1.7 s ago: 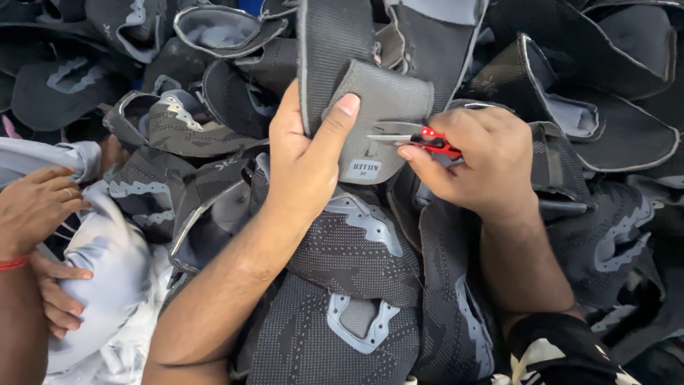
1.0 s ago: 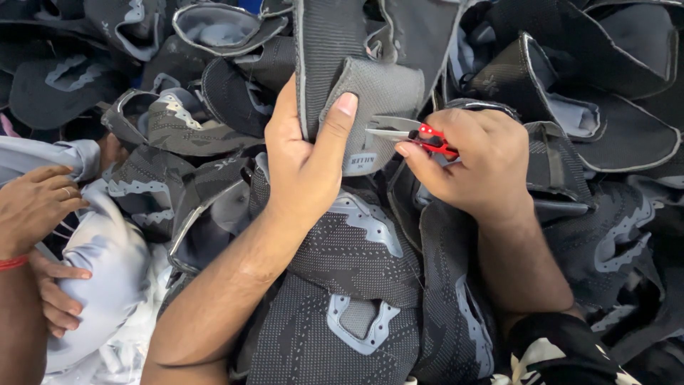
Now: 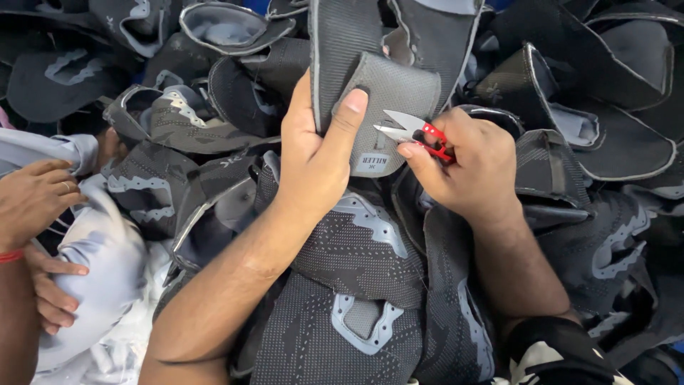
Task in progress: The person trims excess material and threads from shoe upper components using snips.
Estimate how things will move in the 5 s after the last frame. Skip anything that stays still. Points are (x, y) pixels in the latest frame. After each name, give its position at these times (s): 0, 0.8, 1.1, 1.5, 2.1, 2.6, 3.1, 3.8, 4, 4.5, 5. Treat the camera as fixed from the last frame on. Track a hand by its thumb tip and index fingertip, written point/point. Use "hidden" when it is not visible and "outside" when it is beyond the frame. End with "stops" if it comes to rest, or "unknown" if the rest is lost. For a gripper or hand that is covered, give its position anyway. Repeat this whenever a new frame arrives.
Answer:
red-handled thread snips: (421, 133) (423, 130) (422, 130) (421, 127) (418, 133) (417, 132) (425, 128) (443, 121) (433, 134) (423, 135) (423, 134)
dark knit shoe upper with grey tongue: (389, 77) (372, 70) (371, 70) (366, 66) (362, 65) (361, 64) (375, 56) (401, 29) (386, 41) (379, 62) (374, 52)
left hand: (357, 94)/(358, 70) (345, 94)/(341, 64) (349, 97)/(332, 60) (345, 89)/(329, 55) (339, 87)/(331, 56) (342, 87)/(330, 51) (359, 94)/(343, 57) (380, 109)/(376, 70) (371, 113)/(358, 69) (363, 120)/(356, 73) (359, 118)/(347, 70)
right hand: (397, 148)/(435, 142) (404, 147)/(431, 136) (399, 144)/(429, 131) (398, 138)/(427, 129) (396, 144)/(426, 131) (395, 144)/(427, 134) (402, 137)/(434, 134) (424, 135)/(448, 133) (416, 144)/(443, 134) (403, 142)/(429, 136) (401, 143)/(429, 131)

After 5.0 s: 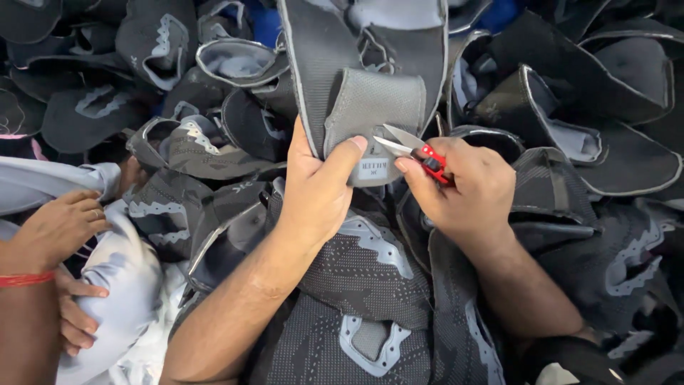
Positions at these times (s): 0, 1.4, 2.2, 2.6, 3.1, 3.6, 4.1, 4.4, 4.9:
red-handled thread snips: (420, 154) (423, 160) (409, 162) (416, 171) (443, 165) (495, 140) (559, 110) (546, 115) (533, 111)
dark knit shoe upper with grey tongue: (369, 81) (386, 85) (375, 93) (406, 103) (396, 97) (397, 93) (452, 91) (430, 92) (418, 117)
left hand: (358, 142)/(345, 98) (366, 155)/(354, 93) (355, 162)/(341, 92) (364, 182)/(371, 97) (355, 175)/(357, 96) (348, 174)/(348, 91) (365, 195)/(372, 97) (399, 175)/(391, 117) (381, 149)/(362, 95)
right hand: (400, 163)/(425, 151) (403, 174)/(435, 166) (397, 177)/(421, 172) (406, 189)/(431, 175) (416, 185)/(434, 182) (475, 165)/(463, 169) (501, 117)/(503, 90) (485, 130)/(493, 102) (475, 138)/(480, 107)

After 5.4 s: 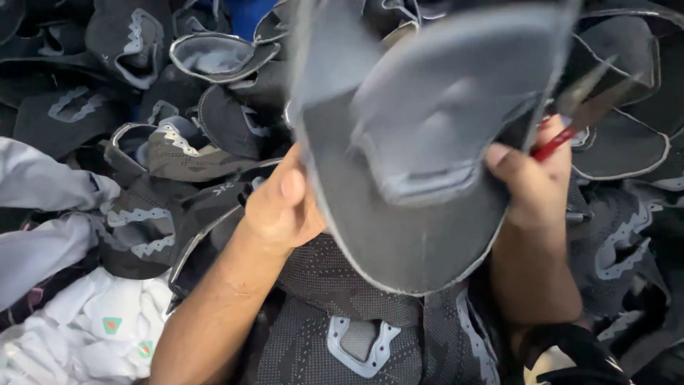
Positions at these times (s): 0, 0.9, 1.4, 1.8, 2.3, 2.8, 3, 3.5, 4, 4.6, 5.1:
red-handled thread snips: (566, 118) (439, 124) (415, 143) (452, 120) (416, 142) (463, 117) (412, 141) (418, 137) (521, 95) (493, 109) (538, 119)
dark knit shoe upper with grey tongue: (427, 139) (383, 134) (387, 128) (380, 127) (387, 127) (372, 127) (367, 122) (384, 128) (383, 135) (394, 126) (411, 123)
left hand: (293, 172)/(365, 112) (340, 118)/(356, 104) (352, 130)/(372, 127) (342, 120)/(359, 109) (346, 121)/(362, 118) (330, 115)/(337, 91) (320, 111)/(321, 83) (340, 123)/(362, 116) (330, 116)/(341, 95) (322, 143)/(365, 129) (351, 131)/(359, 114)
right hand: (506, 150)/(514, 90) (421, 135)/(444, 134) (395, 158)/(421, 152) (431, 141)/(443, 152) (393, 156)/(426, 153) (459, 127)/(457, 147) (393, 152)/(427, 154) (408, 154)/(428, 162) (492, 123)/(485, 130) (451, 125)/(448, 117) (489, 119)/(499, 127)

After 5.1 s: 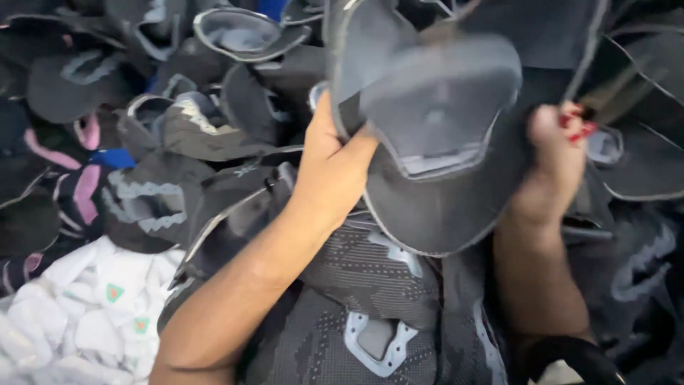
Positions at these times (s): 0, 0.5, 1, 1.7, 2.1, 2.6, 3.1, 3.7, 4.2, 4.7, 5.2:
red-handled thread snips: (582, 120) (657, 130) outside (429, 92) outside (606, 147) (543, 120) (453, 125) (479, 116) (436, 140) (541, 123)
dark knit shoe upper with grey tongue: (395, 70) (395, 70) (395, 70) (395, 75) (548, 70) (479, 90) (365, 76) (364, 71) (377, 87) (385, 85) (394, 87)
left hand: (389, 113)/(398, 97) (273, 71)/(278, 28) (325, 76)/(322, 56) (323, 76)/(317, 59) (354, 88)/(318, 39) (254, 114)/(349, 56) (352, 95)/(332, 64) (354, 98)/(338, 66) (364, 100)/(362, 73) (369, 96)/(371, 73) (378, 102)/(380, 74)
right hand: (529, 115)/(538, 125) outside/(672, 182) outside (429, 105)/(428, 75) (617, 116)/(645, 114) (542, 100)/(529, 114) (508, 110)/(509, 107) (438, 136)/(452, 127) (464, 135)/(465, 139) (421, 153)/(445, 143) (533, 133)/(509, 125)

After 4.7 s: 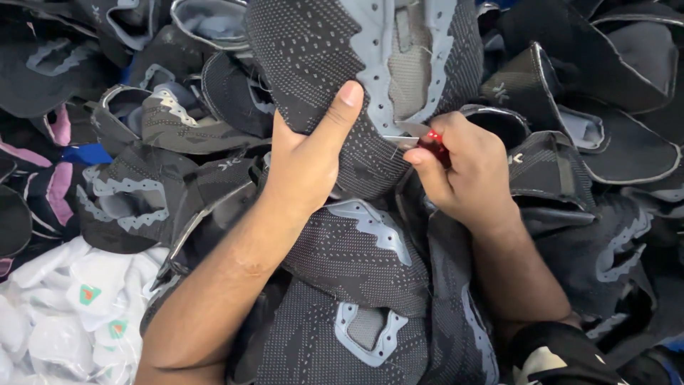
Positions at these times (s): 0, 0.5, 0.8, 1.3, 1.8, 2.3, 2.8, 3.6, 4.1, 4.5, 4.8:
red-handled thread snips: (421, 137) (524, 119) (500, 154) (588, 110) (505, 122) (515, 120) (477, 132) (517, 129) (531, 126) (521, 134) (519, 135)
dark knit shoe upper with grey tongue: (369, 80) (380, 83) (420, 87) (397, 92) (399, 104) (359, 85) (396, 93) (396, 97) (403, 95) (419, 108) (418, 109)
left hand: (353, 91)/(355, 68) (362, 98)/(364, 69) (400, 136)/(406, 111) (332, 97)/(348, 66) (324, 106)/(381, 94) (314, 89)/(327, 51) (377, 135)/(394, 108) (348, 114)/(366, 84) (364, 134)/(379, 100) (367, 133)/(386, 101) (368, 132)/(387, 102)
right hand: (406, 150)/(430, 139) (516, 128)/(492, 121) (454, 142)/(497, 106) (534, 103)/(552, 80) (457, 117)/(474, 60) (502, 124)/(506, 115) (455, 136)/(478, 128) (514, 140)/(520, 123) (495, 126)/(541, 108) (495, 142)/(525, 134) (487, 144)/(525, 129)

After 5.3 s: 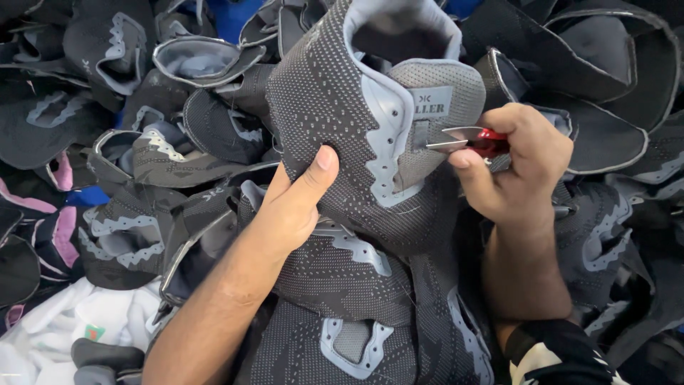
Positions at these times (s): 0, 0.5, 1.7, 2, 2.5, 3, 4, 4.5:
red-handled thread snips: (474, 140) (465, 138) (446, 131) (464, 134) (452, 134) (484, 132) (566, 128) (476, 136)
dark knit shoe upper with grey tongue: (372, 123) (373, 127) (353, 115) (362, 113) (362, 118) (367, 125) (448, 110) (347, 103)
left hand: (326, 151)/(347, 121) (349, 168)/(363, 137) (320, 148)/(332, 115) (335, 164)/(347, 134) (330, 160)/(345, 129) (307, 158)/(329, 117) (365, 144)/(296, 65) (337, 145)/(344, 128)
right hand: (447, 152)/(482, 129) (462, 144)/(478, 145) (446, 138)/(461, 139) (452, 145)/(468, 141) (463, 140)/(475, 138) (443, 112)/(436, 95) (501, 128)/(489, 84) (475, 136)/(426, 153)

